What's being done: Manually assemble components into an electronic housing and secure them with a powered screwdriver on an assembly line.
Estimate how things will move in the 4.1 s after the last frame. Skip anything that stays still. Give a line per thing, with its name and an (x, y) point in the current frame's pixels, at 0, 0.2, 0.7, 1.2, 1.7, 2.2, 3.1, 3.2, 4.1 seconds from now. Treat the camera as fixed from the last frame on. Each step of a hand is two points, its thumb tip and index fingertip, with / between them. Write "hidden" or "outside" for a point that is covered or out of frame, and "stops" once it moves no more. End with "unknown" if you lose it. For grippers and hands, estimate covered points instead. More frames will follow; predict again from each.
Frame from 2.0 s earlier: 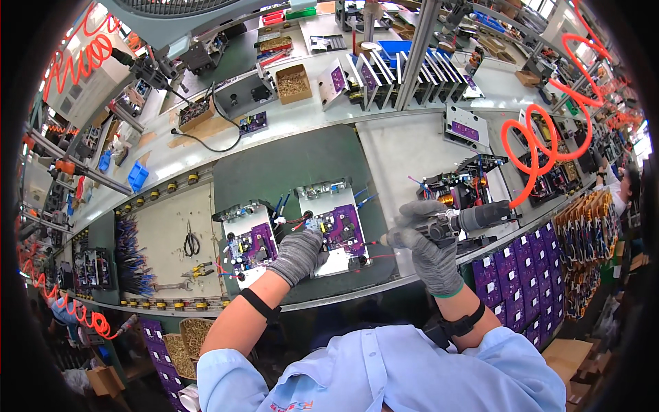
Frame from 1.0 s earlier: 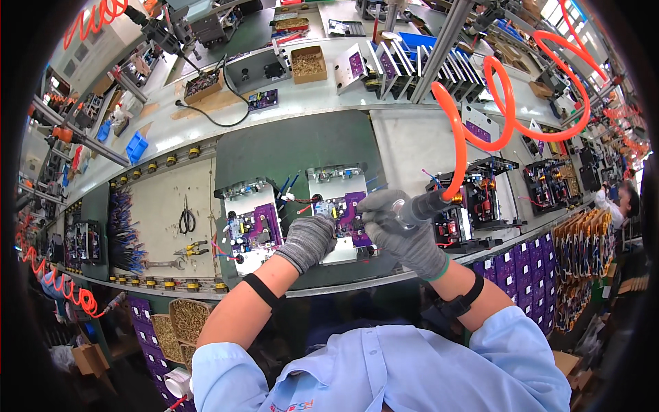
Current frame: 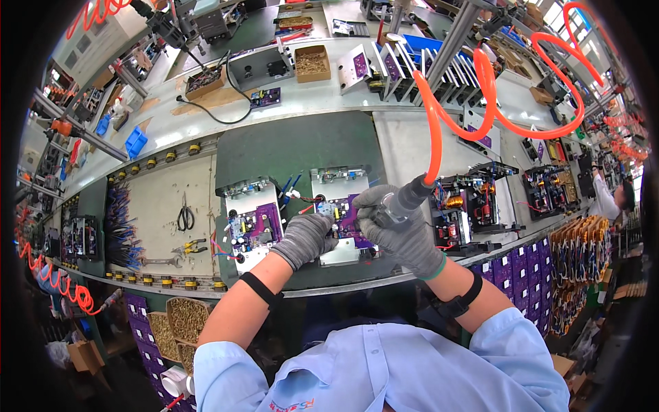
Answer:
pneumatic screwdriver with orange hose: (396, 205) (398, 204) (414, 207) (442, 208) (460, 231) (477, 237) (478, 235) (473, 226) (401, 207)
left hand: (336, 244)/(324, 228) (338, 242)/(326, 228) (337, 238)/(327, 227) (366, 267)/(360, 263) (309, 231)/(351, 243) (325, 255)/(341, 252) (341, 249)/(353, 269) (334, 248)/(346, 268) (324, 269)/(334, 274)
right hand: (363, 226)/(361, 204) (365, 224)/(363, 204) (370, 228)/(370, 204) (392, 229)/(394, 200) (414, 253)/(422, 207) (418, 263)/(436, 211) (431, 255)/(447, 206) (431, 236)/(442, 192) (354, 227)/(357, 208)

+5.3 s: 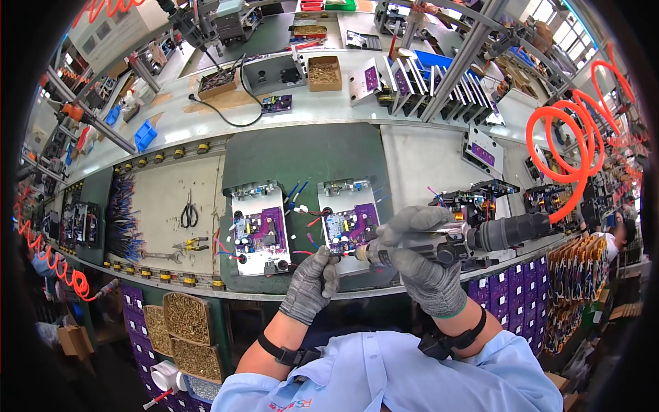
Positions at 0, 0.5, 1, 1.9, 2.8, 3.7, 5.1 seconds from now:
pneumatic screwdriver with orange hose: (451, 242) (482, 214) (427, 172) (405, 205) (414, 178) (422, 175) (482, 225)
left hand: (321, 247)/(331, 262) (332, 222)/(346, 240) (362, 276)/(359, 263) (375, 279)/(375, 266) (364, 283)/(362, 268) (212, 362)/(214, 364) (318, 255)/(327, 266)
right hand: (397, 261)/(417, 220) (432, 231)/(449, 191) (395, 184)/(398, 162) (368, 216)/(370, 198) (380, 197)/(382, 180) (391, 193)/(390, 166) (451, 248)/(464, 204)

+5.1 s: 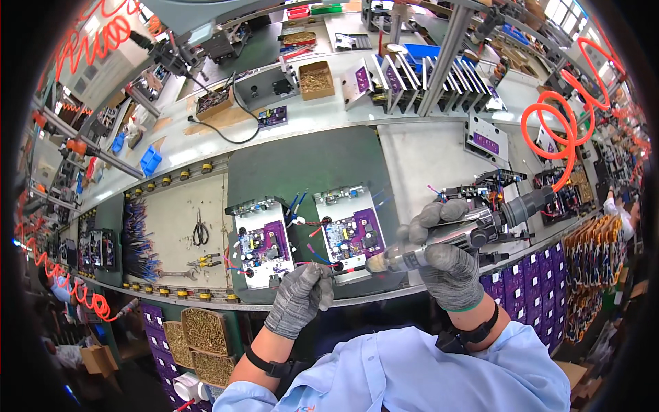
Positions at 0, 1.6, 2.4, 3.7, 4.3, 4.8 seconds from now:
pneumatic screwdriver with orange hose: (468, 230) (391, 215) (387, 211) (376, 205) (486, 199) (441, 200)
metal housing with purple circuit board: (351, 233) (348, 233) (343, 234) (314, 249) (349, 236) (355, 238)
left hand: (313, 267)/(325, 276) (396, 277)/(395, 262) (393, 273)/(384, 264) (312, 304)/(312, 296) (380, 289)/(378, 277) (364, 263)/(352, 219)
right hand: (434, 257)/(448, 208) (361, 235)/(363, 216) (365, 232)/(365, 212) (379, 222)/(385, 206) (443, 204)/(449, 183) (394, 205)/(409, 183)

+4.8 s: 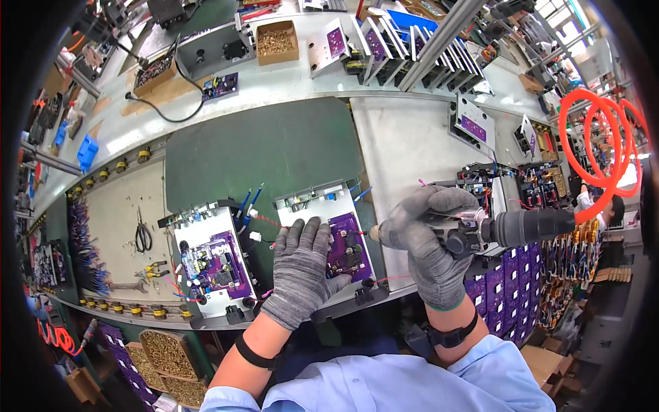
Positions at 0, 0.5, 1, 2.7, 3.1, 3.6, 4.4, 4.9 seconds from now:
pneumatic screwdriver with orange hose: (474, 231) (458, 239) (452, 250) (432, 240) (431, 244) (433, 243) (402, 223) (485, 241)
metal housing with purple circuit board: (327, 245) (329, 250) (330, 250) (331, 249) (331, 249) (331, 249) (329, 248) (313, 243)
left hand: (342, 278)/(325, 225) (343, 278)/(329, 224) (342, 275)/(331, 223) (342, 275)/(335, 222) (341, 273)/(334, 223) (342, 273)/(332, 223) (347, 272)/(334, 231) (361, 285)/(362, 276)
right hand: (402, 228)/(429, 201) (395, 236)/(428, 204) (393, 242)/(424, 212) (371, 246)/(389, 218) (372, 248)/(390, 220) (373, 245)/(394, 219) (353, 248)/(354, 210) (445, 248)/(455, 220)

